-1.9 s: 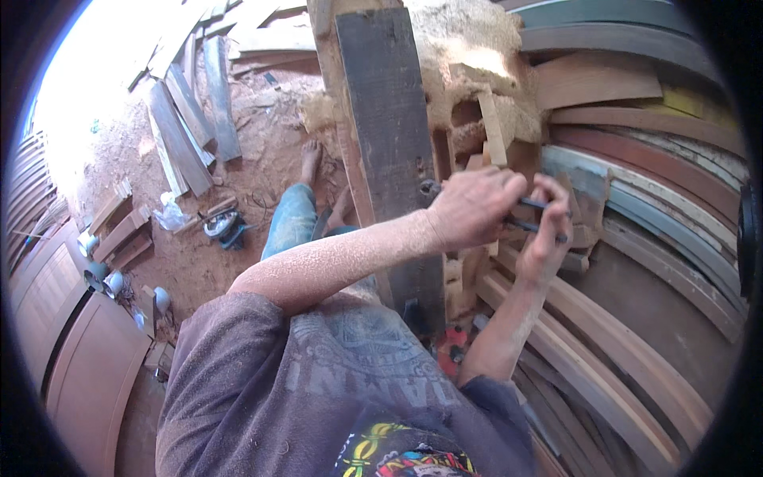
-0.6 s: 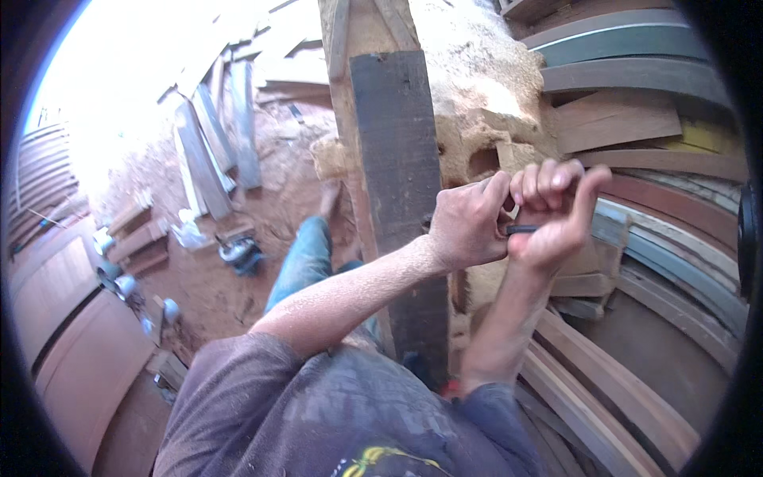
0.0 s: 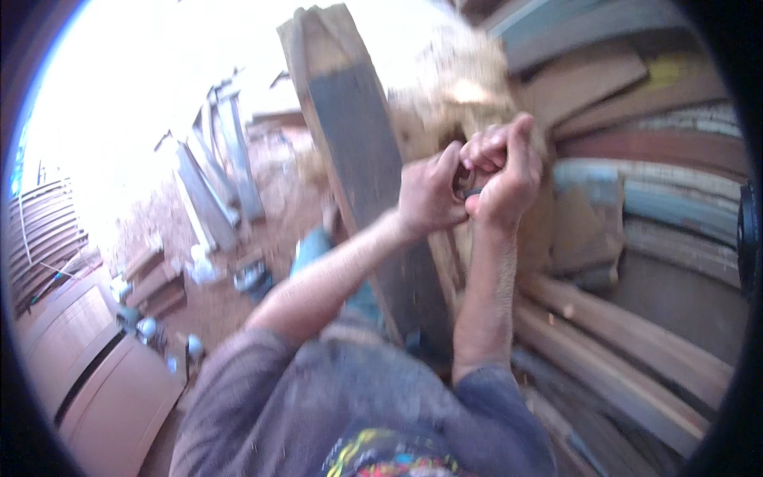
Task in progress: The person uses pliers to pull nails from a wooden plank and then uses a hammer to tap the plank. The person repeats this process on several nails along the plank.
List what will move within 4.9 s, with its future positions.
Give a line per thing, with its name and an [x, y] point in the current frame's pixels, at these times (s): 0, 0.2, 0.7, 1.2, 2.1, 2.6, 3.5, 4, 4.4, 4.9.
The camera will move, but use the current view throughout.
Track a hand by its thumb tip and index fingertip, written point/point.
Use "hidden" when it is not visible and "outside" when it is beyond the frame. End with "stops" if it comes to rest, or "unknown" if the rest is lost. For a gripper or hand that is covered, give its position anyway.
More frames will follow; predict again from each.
dark wooden plank: [376, 200] [376, 200] [376, 200] [376, 200] [353, 284] [354, 227] [331, 262] [344, 255] [350, 254] [365, 281]
red-handled pliers: [465, 185] [461, 163] [474, 189] [473, 279] [498, 344] [517, 341] [457, 335] [467, 336] [466, 331] [457, 340]
left hand: [481, 179]/[464, 155] [482, 174]/[458, 151] [473, 195]/[473, 171] [449, 275]/[491, 230] [307, 276]/[341, 223] [299, 235]/[328, 256] [307, 244]/[346, 283] [323, 271]/[357, 311] [312, 238]/[342, 262] [348, 318]/[328, 259]
right hand: [518, 96]/[496, 134] [507, 93]/[491, 130] [516, 134]/[497, 144] [525, 290]/[499, 279] [554, 378]/[533, 357] [574, 389]/[557, 363] [493, 343]/[481, 337] [500, 339]/[488, 335] [498, 333]/[486, 329] [492, 348]/[478, 336]

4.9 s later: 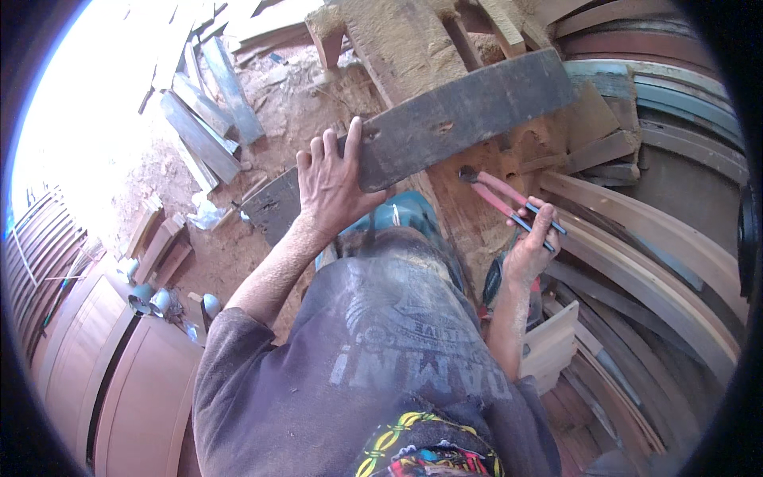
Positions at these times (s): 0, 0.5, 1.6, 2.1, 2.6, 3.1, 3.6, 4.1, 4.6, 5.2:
dark wooden plank: [399, 140] [398, 140] [359, 85] [420, 82] stops
red-handled pliers: [510, 204] [533, 216] [535, 220] [555, 224] [529, 192] [521, 121] [508, 111] [492, 105] [482, 81] [498, 125]
left hand: [382, 193]/[352, 121] [388, 191]/[343, 126] [362, 161]/[369, 170] [453, 163]/[408, 185] [515, 197]/[519, 167] [516, 136]/[508, 88] [516, 127]/[496, 63] [504, 88]/[491, 79] [488, 83]/[474, 73] [509, 138]/[507, 114]
right hand: [551, 206]/[531, 199] [575, 224]/[554, 213] [578, 230]/[554, 216] [598, 243]/[576, 225] [576, 188]/[547, 168] [588, 122]/[556, 94] [554, 97]/[541, 69] [574, 35]/[541, 61] [531, 11]/[519, 50] [579, 125]/[541, 109]

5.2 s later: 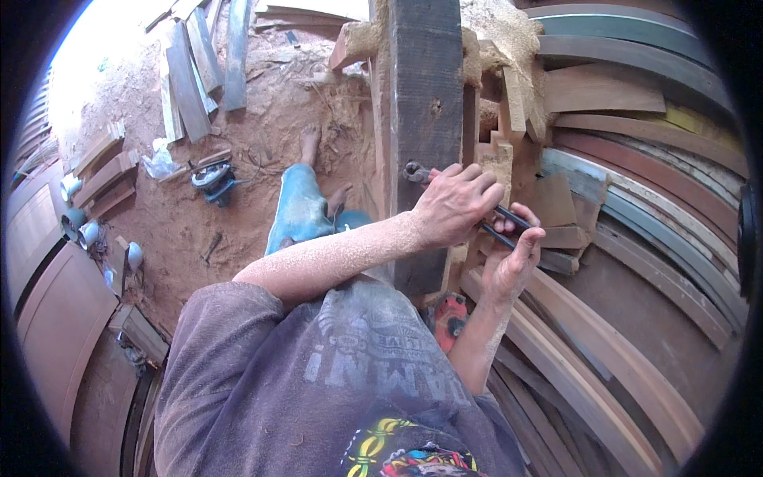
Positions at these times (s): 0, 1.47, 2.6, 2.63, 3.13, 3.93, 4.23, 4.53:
red-handled pliers: [475, 203] [418, 164] [481, 209] [483, 211] [474, 195] [478, 224] [487, 213] [491, 196]
left hand: [478, 216]/[486, 197] [468, 168]/[444, 144] [464, 227]/[491, 186] [458, 239]/[489, 193] outside [457, 244]/[481, 191] [486, 222]/[501, 169] [489, 207]/[499, 154]
right hand: [546, 233]/[518, 203] [408, 116]/[409, 138] [526, 208]/[517, 195] [530, 213]/[519, 200] [516, 215]/[502, 202] [513, 245]/[518, 212] [525, 238]/[531, 200] [535, 216]/[536, 178]

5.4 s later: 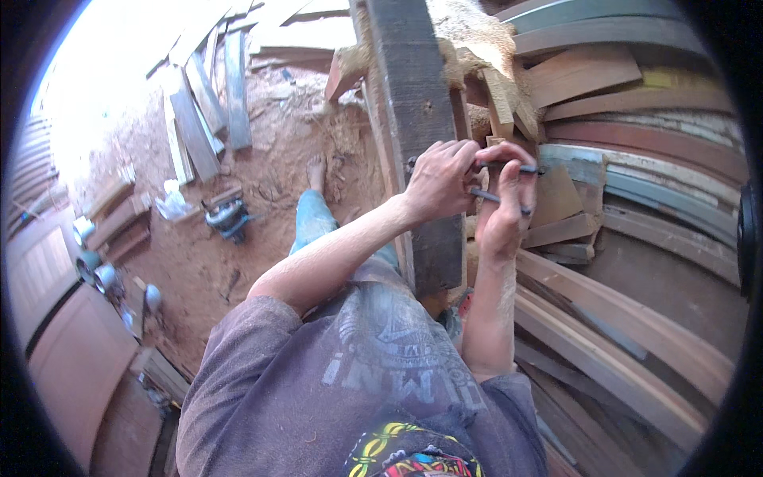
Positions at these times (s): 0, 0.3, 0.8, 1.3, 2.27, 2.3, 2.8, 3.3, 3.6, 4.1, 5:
dark wooden plank: [423, 129] [423, 129] [412, 146] [390, 113] [391, 148] [395, 144] [407, 118] stops
red-handled pliers: [477, 179] [461, 206] [498, 277] [500, 284] [499, 302] [500, 302] [498, 279] [500, 163] [499, 131] [501, 115] [483, 81]
left hand: [477, 183]/[470, 164] [384, 183]/[454, 130] [371, 148]/[449, 137] [401, 152]/[392, 80] [383, 199]/[373, 196] [386, 195]/[373, 192] [438, 248]/[429, 180] [491, 176]/[514, 130] [494, 142]/[512, 90] [509, 125]/[515, 83] [495, 104]/[480, 84]
right hand: [520, 164]/[501, 148] [501, 230]/[494, 204] [539, 318]/[542, 289] [543, 314]/[544, 283] [541, 310]/[539, 286] [542, 310]/[540, 286] [542, 290]/[542, 267] [568, 185]/[541, 159] [573, 138]/[553, 113] [569, 110]/[549, 93] [540, 43]/[522, 69]

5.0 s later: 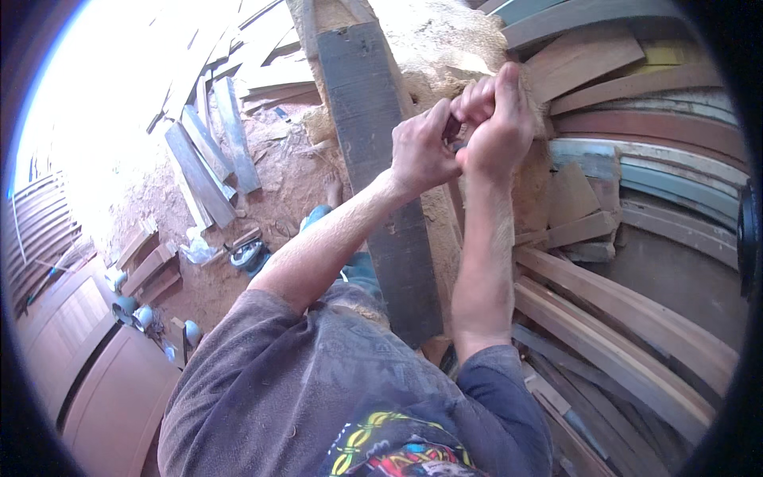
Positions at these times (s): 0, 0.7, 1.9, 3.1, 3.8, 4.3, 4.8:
red-handled pliers: [455, 131] [468, 141] [477, 161] [466, 140] [471, 208] [478, 180] [479, 182]
left hand: [475, 149]/[456, 129] [477, 143]/[469, 116] [491, 164]/[479, 144] [486, 147]/[466, 119] [483, 226]/[499, 190] [485, 204]/[503, 147] [485, 182]/[486, 165]
right hand: [513, 73]/[495, 112] [502, 77]/[483, 89] [572, 120]/[532, 132] [528, 75]/[501, 108] [518, 229]/[520, 207] [523, 183]/[526, 152] [598, 183]/[547, 192]

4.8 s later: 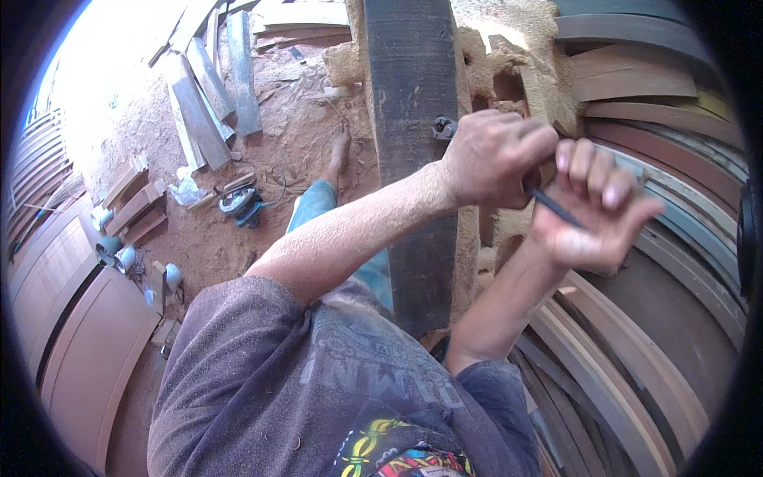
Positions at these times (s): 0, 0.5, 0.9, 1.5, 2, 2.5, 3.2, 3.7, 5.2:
red-handled pliers: [527, 171] [510, 184] [505, 198] [518, 209] [522, 155] [521, 138] [525, 155] [528, 94] [506, 240]
left hand: [527, 169]/[535, 151] [517, 174]/[516, 163] [504, 195]/[514, 184] [533, 238]/[539, 211] [498, 176]/[523, 127] [522, 165]/[535, 113] [533, 155]/[530, 135] [546, 110]/[526, 80] [422, 146]/[428, 123]
right hand: [659, 214]/[608, 208] [632, 222]/[577, 225] [618, 266]/[568, 260] [588, 263]/[576, 224] [577, 170]/[558, 131] [581, 167]/[563, 134] [654, 193]/[611, 135] [609, 39]/[576, 71] [571, 269]/[580, 241]

